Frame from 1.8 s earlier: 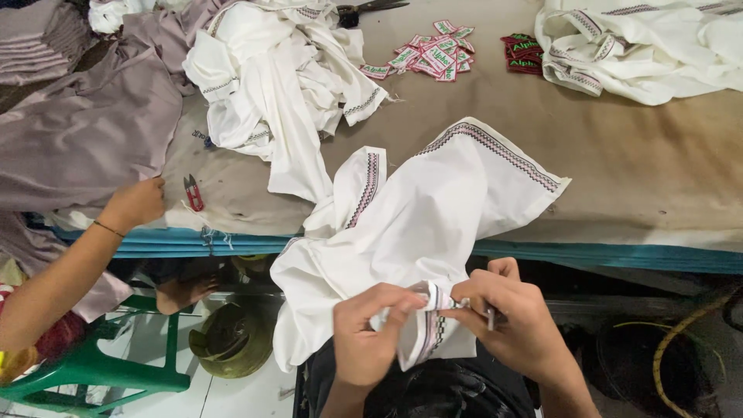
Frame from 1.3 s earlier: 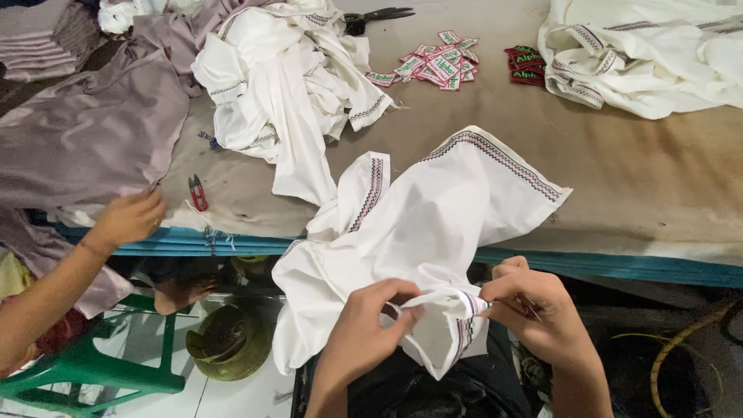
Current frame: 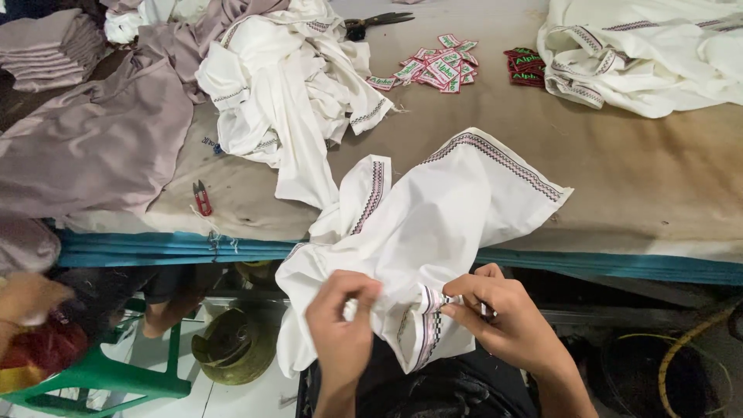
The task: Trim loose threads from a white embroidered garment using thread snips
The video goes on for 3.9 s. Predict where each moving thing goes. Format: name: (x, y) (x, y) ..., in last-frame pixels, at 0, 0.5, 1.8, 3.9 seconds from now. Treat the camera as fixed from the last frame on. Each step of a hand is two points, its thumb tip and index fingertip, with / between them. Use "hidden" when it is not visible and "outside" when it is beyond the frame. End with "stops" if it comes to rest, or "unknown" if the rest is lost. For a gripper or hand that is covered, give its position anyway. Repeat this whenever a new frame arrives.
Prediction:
white embroidered garment: (404, 252) (409, 249) (397, 247) (427, 289)
red thread snips: (485, 309) (490, 284) (452, 338) hidden
left hand: (378, 283)/(379, 291) (418, 301)/(420, 298) (417, 295)/(414, 304) (387, 303)/(371, 304)
right hand: (443, 311)/(445, 304) (464, 280)/(451, 289) (425, 304)/(434, 302) (696, 278)/(707, 265)

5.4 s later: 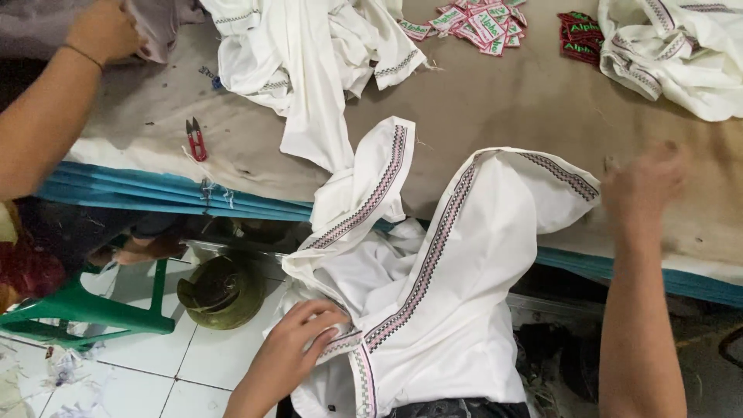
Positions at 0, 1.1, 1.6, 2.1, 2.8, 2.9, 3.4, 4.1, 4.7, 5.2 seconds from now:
white embroidered garment: (412, 302) (435, 277) (438, 278) (435, 280) (441, 285) (439, 284) (437, 285) (429, 287) (417, 287) (404, 276)
red thread snips: hidden (631, 177) (476, 193) (462, 185) (503, 152) (500, 152) (501, 153) (596, 152) (617, 157) (617, 157)
left hand: (336, 335)/(349, 326) (453, 150)/(453, 157) (460, 155)/(457, 157) (455, 145)/(452, 149) (475, 154)/(481, 155) (475, 152)/(480, 155) (454, 137)/(448, 124) (407, 213)/(409, 211) (345, 298)/(350, 293) (351, 304)/(352, 300)
right hand: (613, 167)/(649, 144) (626, 183)/(631, 185) (476, 194)/(488, 199) (465, 190)/(471, 194) (497, 158)/(506, 141) (495, 158)/(503, 144) (491, 154)/(503, 142) (584, 149)/(601, 138) (548, 177)/(565, 154) (371, 307)/(364, 308)

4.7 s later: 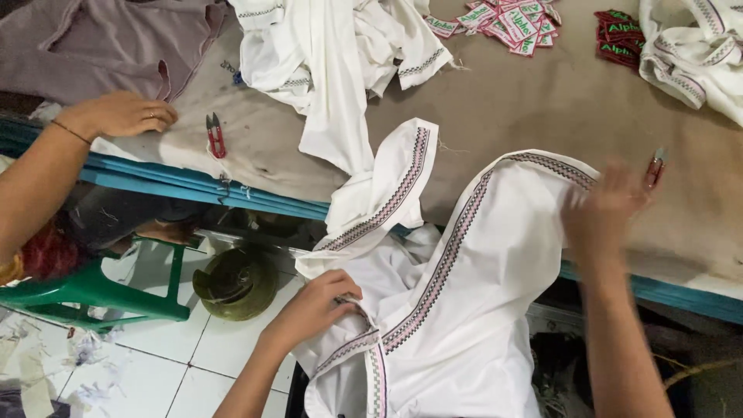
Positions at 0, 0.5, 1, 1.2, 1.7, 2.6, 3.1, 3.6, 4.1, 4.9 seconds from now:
white embroidered garment: (430, 296) (417, 284) (407, 294) (402, 294) (406, 289) (414, 301) (447, 311) (448, 313) (456, 303) (430, 304)
red thread snips: (655, 170) (655, 170) (655, 170) (655, 170) (655, 170) (655, 170) (655, 170) (655, 170) (639, 182) (608, 208)
left hand: (355, 304)/(361, 299) (361, 311)/(362, 307) (356, 310)/(350, 296) (336, 298)/(337, 299) (326, 305)/(336, 300) (307, 268)/(321, 272) (456, 346)/(457, 323) (439, 314)/(434, 321) (434, 305)/(434, 310) (414, 292)/(410, 297)
right hand: (575, 187)/(594, 164) (381, 316)/(374, 316) (402, 306)/(405, 301) (413, 304)/(414, 298) (448, 303)/(438, 296) (480, 298)/(480, 292) (477, 319)/(480, 318) (470, 318)/(475, 317) (635, 169)/(636, 147) (617, 235)/(605, 204)

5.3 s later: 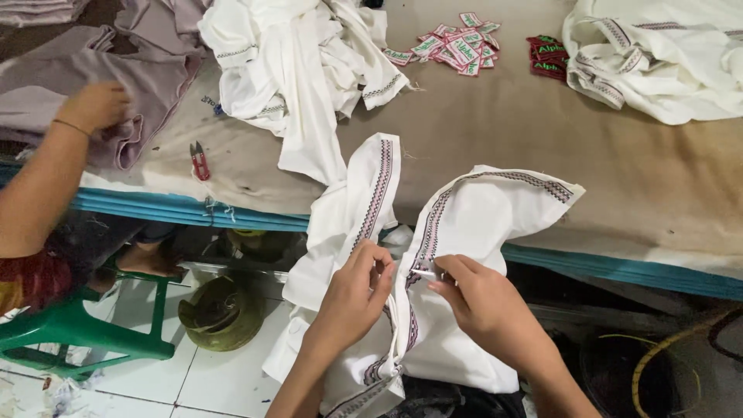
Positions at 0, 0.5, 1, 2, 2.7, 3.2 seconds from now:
white embroidered garment: (412, 284) (408, 288) (408, 291) (429, 248) (422, 267) (417, 278)
red thread snips: (432, 275) (464, 249) (613, 187) (631, 200) stops
left hand: (390, 268)/(388, 269) (361, 255)/(362, 256) (280, 245)/(283, 248) (165, 84)/(164, 76) (327, 294)/(338, 295) (338, 298)/(337, 302)
right hand: (433, 283)/(441, 281) (457, 260)/(459, 253) (602, 199)/(605, 202) (458, 301)/(450, 291) (490, 277)/(487, 263) (493, 259)/(492, 251)

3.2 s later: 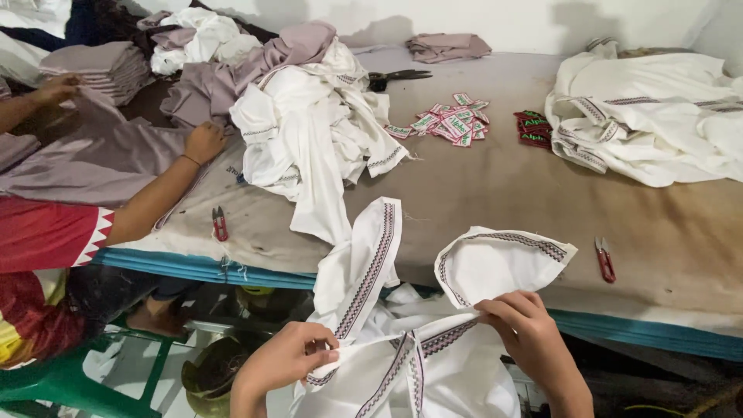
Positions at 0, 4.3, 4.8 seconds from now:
white embroidered garment: (412, 337) (382, 285) (420, 310)
left hand: (337, 356)/(336, 361) (192, 121)/(189, 118) (134, 180)/(147, 160)

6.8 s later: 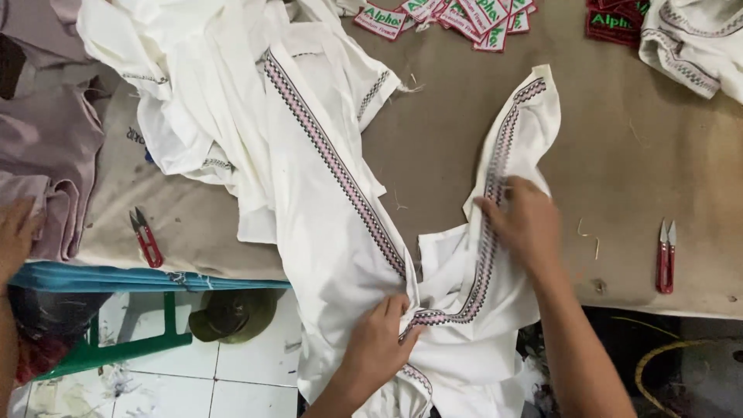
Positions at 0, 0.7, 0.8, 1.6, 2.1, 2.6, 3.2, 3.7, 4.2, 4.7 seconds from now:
white embroidered garment: (418, 284) (413, 294) (414, 292) (421, 274) (420, 283) (417, 282) (414, 278) (424, 242) (409, 217) (404, 204)
left hand: outside/(365, 403) (379, 321)/(398, 298) (390, 300)/(416, 287) (405, 271)/(401, 275) (382, 269)/(383, 266) (348, 264)/(353, 266) (336, 256)/(341, 256) (392, 225)/(409, 226) (401, 210)/(399, 216) (398, 206)/(400, 211)
right hand: (484, 196)/(504, 188) (485, 210)/(477, 200) (471, 245)/(460, 241) (479, 242)/(478, 232) (480, 240)/(479, 229) (478, 237)/(470, 229) (511, 228)/(506, 227) (423, 223)/(421, 219) (404, 216)/(407, 219) (404, 215)/(408, 221)

